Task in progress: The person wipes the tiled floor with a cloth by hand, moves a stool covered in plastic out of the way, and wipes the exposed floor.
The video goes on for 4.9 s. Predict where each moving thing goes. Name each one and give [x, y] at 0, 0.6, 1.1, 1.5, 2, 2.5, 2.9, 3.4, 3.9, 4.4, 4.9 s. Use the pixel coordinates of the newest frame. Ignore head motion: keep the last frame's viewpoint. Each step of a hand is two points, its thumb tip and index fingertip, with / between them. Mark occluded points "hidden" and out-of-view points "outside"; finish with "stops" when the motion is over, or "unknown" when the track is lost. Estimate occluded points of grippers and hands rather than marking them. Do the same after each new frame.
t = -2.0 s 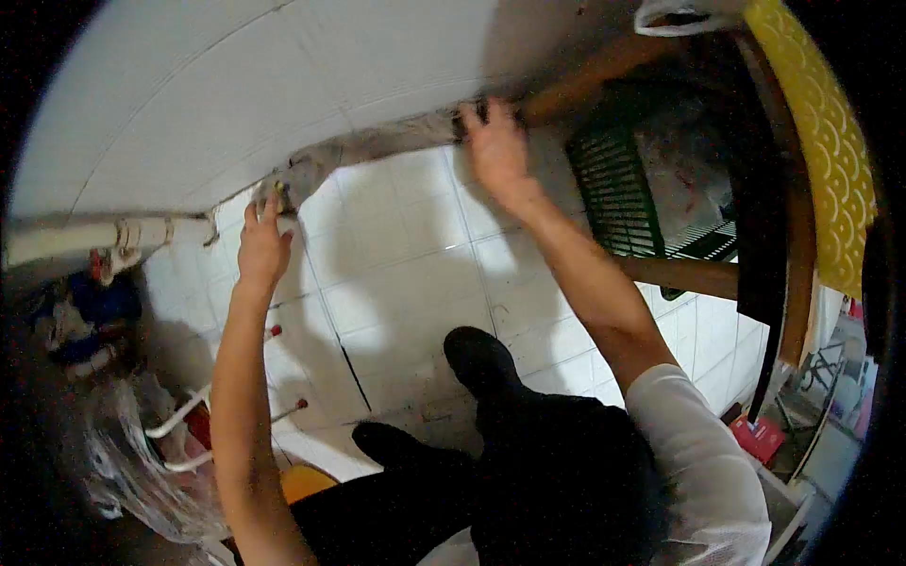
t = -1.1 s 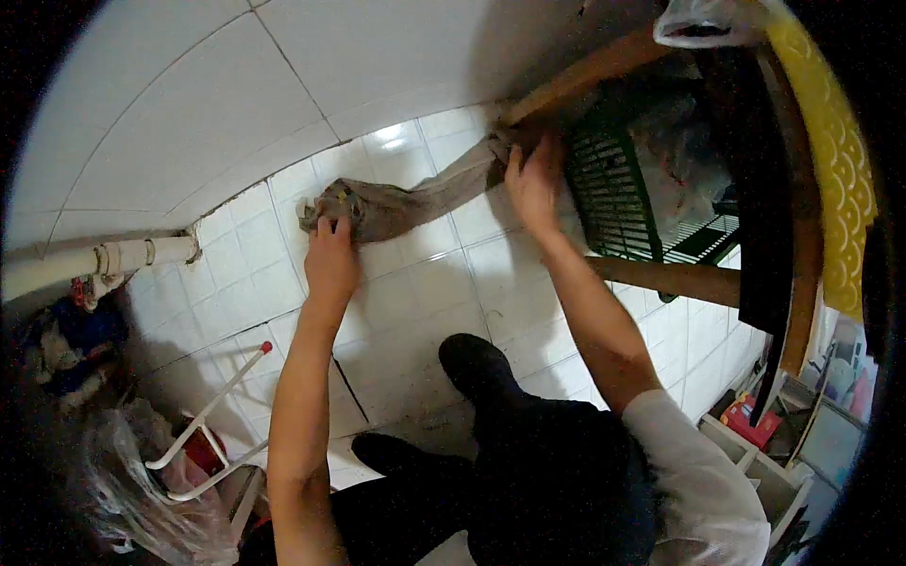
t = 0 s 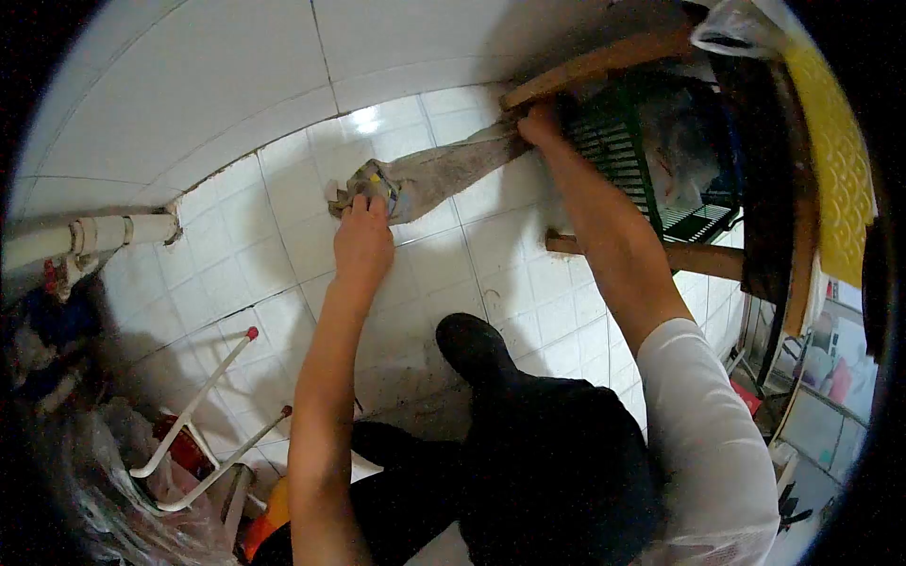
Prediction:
grey-brown cleaning cloth: [436, 175] [433, 175] [435, 191] [423, 193] [420, 196] [396, 222] [340, 110] [339, 129] [394, 264] [358, 123] [265, 202]
left hand: [379, 225]/[378, 209] [377, 231]/[376, 216] [370, 247]/[364, 220] [367, 253]/[363, 233] [371, 248]/[365, 231] [352, 249]/[341, 233] [229, 200]/[214, 185] [262, 169]/[251, 147] [291, 289]/[290, 278] [289, 159]/[272, 137] [239, 242]/[225, 227]
right hand: [525, 114]/[535, 92] [518, 124]/[524, 95] [496, 174]/[512, 145] [465, 131]/[486, 95] [458, 136]/[473, 113] [416, 160]/[410, 139] [456, 105]/[483, 84] [435, 104]/[437, 85] [489, 200]/[486, 181] [433, 115]/[457, 94] [317, 197]/[307, 195]

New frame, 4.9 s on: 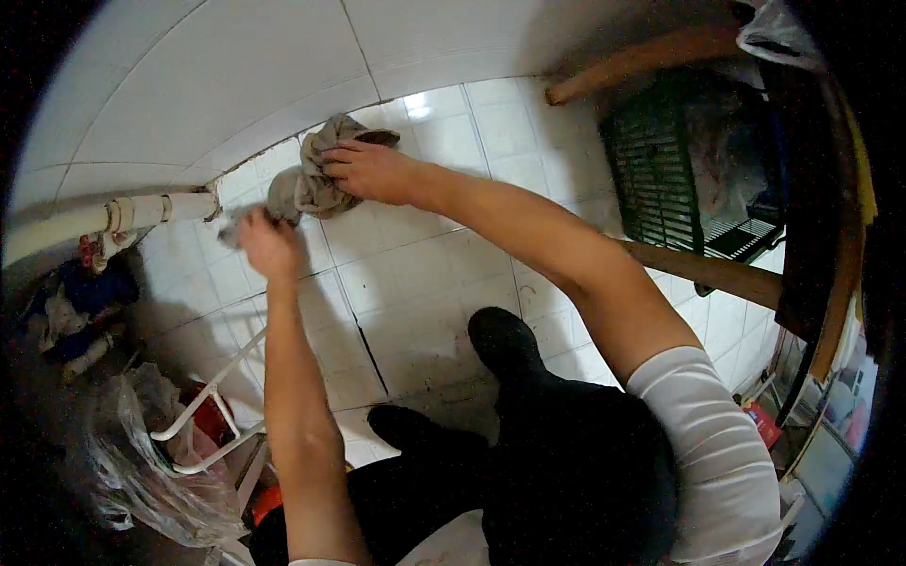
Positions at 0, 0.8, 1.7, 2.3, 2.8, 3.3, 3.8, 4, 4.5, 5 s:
grey-brown cleaning cloth: [304, 187] [393, 78] [247, 134] [364, 115] [389, 180] [308, 124] [320, 137] [361, 199] [387, 151] [407, 138]
left hand: [278, 223]/[264, 209] [315, 106]/[296, 100] [193, 164]/[180, 178] [295, 134]/[270, 130] [346, 236]/[331, 219] [243, 176]/[210, 161] [247, 191]/[236, 179] [283, 255]/[281, 252] [280, 237]/[259, 219] [295, 198]/[306, 180]
right hand: [356, 184]/[346, 182] [477, 77]/[496, 59] [278, 123]/[282, 117] [469, 96]/[491, 75] [474, 204]/[479, 190] [425, 97]/[441, 62] [431, 115]/[420, 99] [468, 186]/[453, 171] [538, 127]/[524, 97] [522, 129]/[511, 109]

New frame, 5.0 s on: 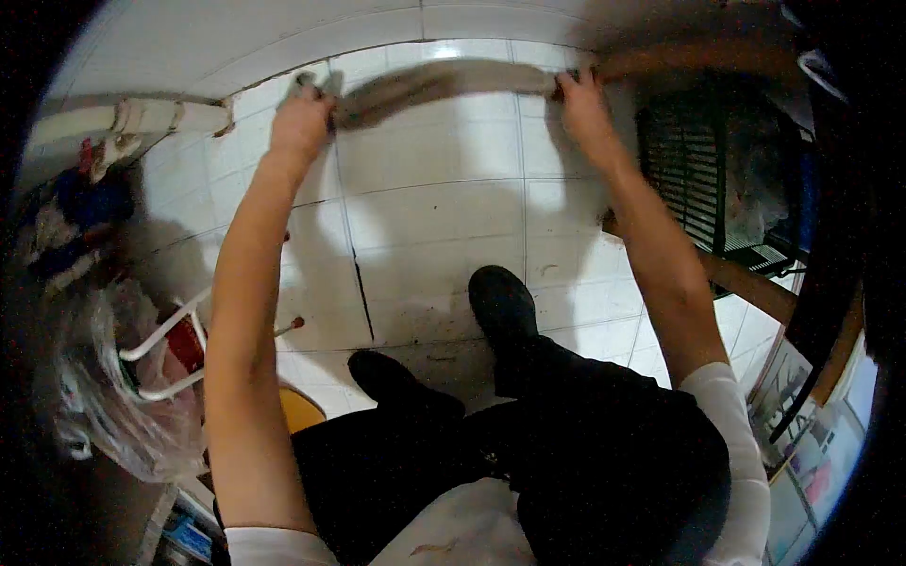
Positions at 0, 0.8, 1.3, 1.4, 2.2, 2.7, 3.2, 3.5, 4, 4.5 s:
grey-brown cleaning cloth: [446, 78] [410, 281] [375, 305] [374, 309] [376, 307] [353, 280] [236, 232] [252, 219] [267, 246] [290, 242]
left hand: [316, 119]/[331, 104] [340, 368]/[334, 332] [342, 369]/[336, 358] [329, 364]/[321, 350] [252, 350]/[236, 350] [306, 358]/[299, 352] [285, 302]/[255, 289] [298, 298]/[288, 276] [301, 346]/[283, 326] [334, 340]/[325, 317]
right hand: [565, 94]/[557, 73] [527, 223]/[511, 205] [486, 262]/[468, 250] [457, 259]/[442, 238] [456, 276]/[434, 253] [395, 204]/[398, 184] [223, 167]/[203, 158] [249, 159]/[231, 158] [265, 164]/[245, 156] [318, 214]/[303, 206]

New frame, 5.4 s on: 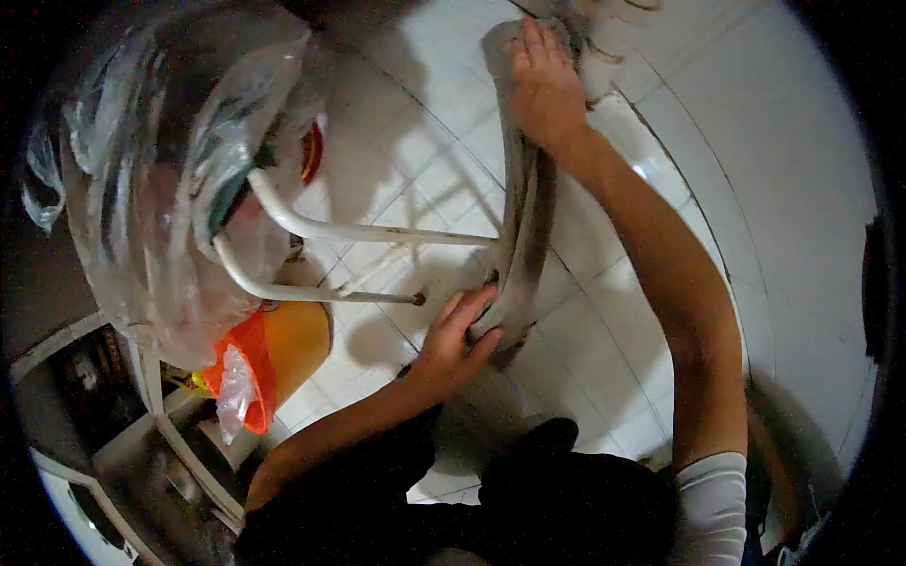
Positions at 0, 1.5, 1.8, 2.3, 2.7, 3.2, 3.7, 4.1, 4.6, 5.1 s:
grey-brown cleaning cloth: [527, 198] [520, 163] [522, 200] [498, 153] [508, 187] [555, 231] [579, 304] [545, 310] [532, 339] [483, 358]
left hand: [495, 337]/[494, 288] [518, 296]/[504, 241] [534, 349]/[522, 302] [507, 305]/[491, 247] [497, 325]/[508, 301] [506, 337]/[522, 310] [496, 377]/[513, 367] [482, 383]/[491, 370] [433, 401]/[444, 389] [348, 342]/[360, 333]
right hand: [523, 77]/[518, 39] [476, 62]/[470, 39] [480, 102]/[473, 84] [492, 38]/[498, 13] [446, 130]/[429, 124] [561, 139]/[542, 113] [657, 236]/[665, 200] [549, 269]/[530, 244] [594, 243]/[597, 209] [608, 345]/[606, 321]

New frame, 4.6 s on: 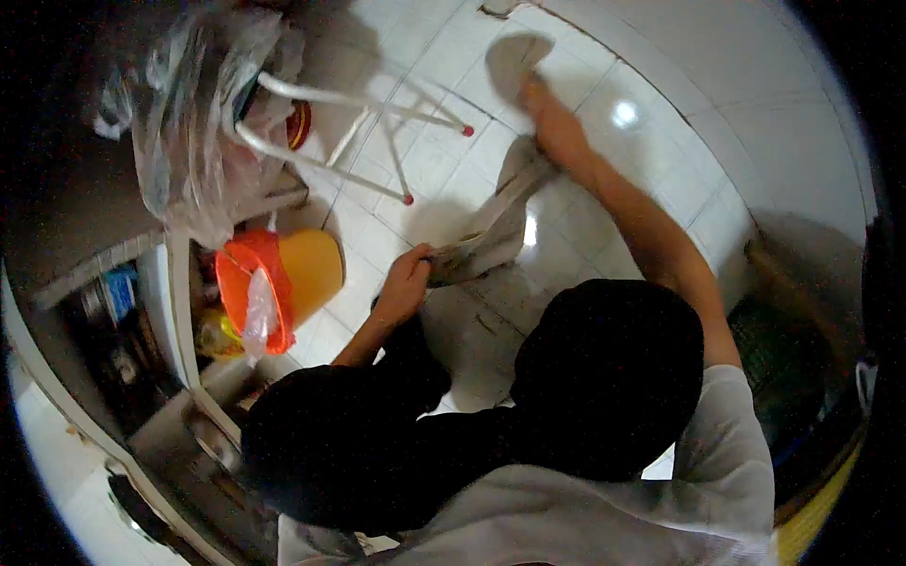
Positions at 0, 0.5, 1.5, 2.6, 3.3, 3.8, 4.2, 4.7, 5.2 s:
grey-brown cleaning cloth: [510, 205] [469, 230] [506, 279] [477, 285] stops
white metal stool covered in clear plastic: [212, 120] [212, 120] [212, 120] [218, 111] [354, 73] [491, 111] [615, 129] [747, 204] [758, 220]
left hand: [425, 263]/[435, 256] [349, 240]/[359, 232] [418, 276]/[428, 269] [291, 224]/[286, 215] [254, 150]/[243, 141] [256, 89]/[263, 78] [394, 19]/[403, 12] outside [601, 6]/[618, 15]
right hand: [532, 107]/[527, 83] [564, 171]/[552, 149] [593, 305]/[600, 289] [334, 137]/[343, 149] [558, 146]/[541, 154] [682, 225]/[666, 217] [752, 257]/[737, 238] [775, 331]/[806, 313] [786, 301]/[798, 300]

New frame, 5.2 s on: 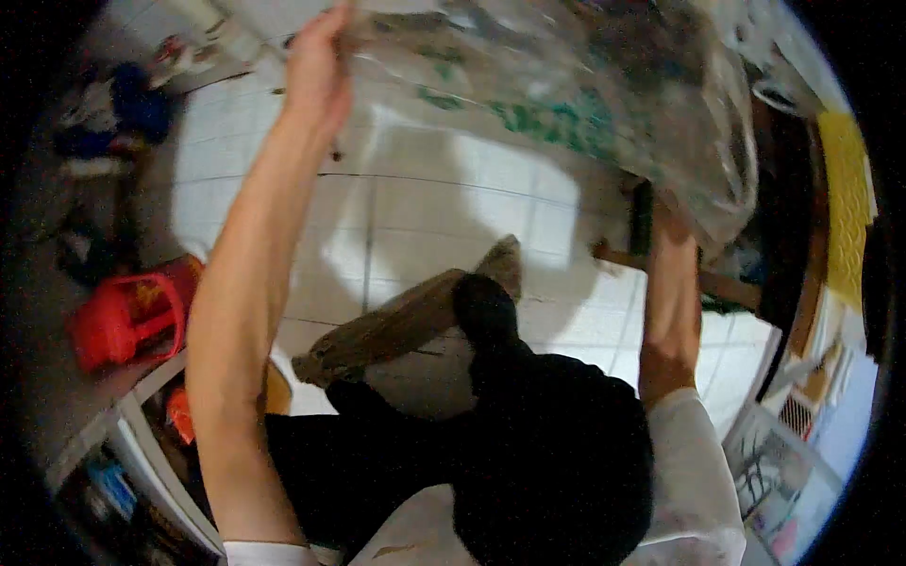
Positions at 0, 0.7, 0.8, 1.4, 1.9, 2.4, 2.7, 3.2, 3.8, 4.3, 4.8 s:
grey-brown cleaning cloth: [411, 317] [411, 317] [411, 317] [414, 309] [338, 278] [227, 117] [250, 105] [264, 131] [272, 135] [301, 200] [347, 303]
white metal stool covered in clear plastic: [580, 85] [576, 59] [587, 55] stops
left hand: [333, 21]/[350, 18] [299, 9]/[298, 13] [285, 50]/[278, 46] [345, 356]/[341, 337] [245, 314]/[257, 303] [181, 205]/[180, 194] [231, 189]/[209, 163] [248, 214]/[241, 179] [201, 185]/[187, 165] [260, 240]/[268, 219] [294, 326]/[302, 311]
right hand: [664, 130]/[676, 122] [654, 166]/[665, 159] [613, 195]/[629, 178] [482, 242]/[481, 238] [353, 209]/[353, 202] [277, 70]/[273, 59] [296, 97]/[309, 84] [298, 152]/[291, 132] [312, 96]/[316, 80] [302, 200]/[290, 189] [351, 290]/[341, 258]

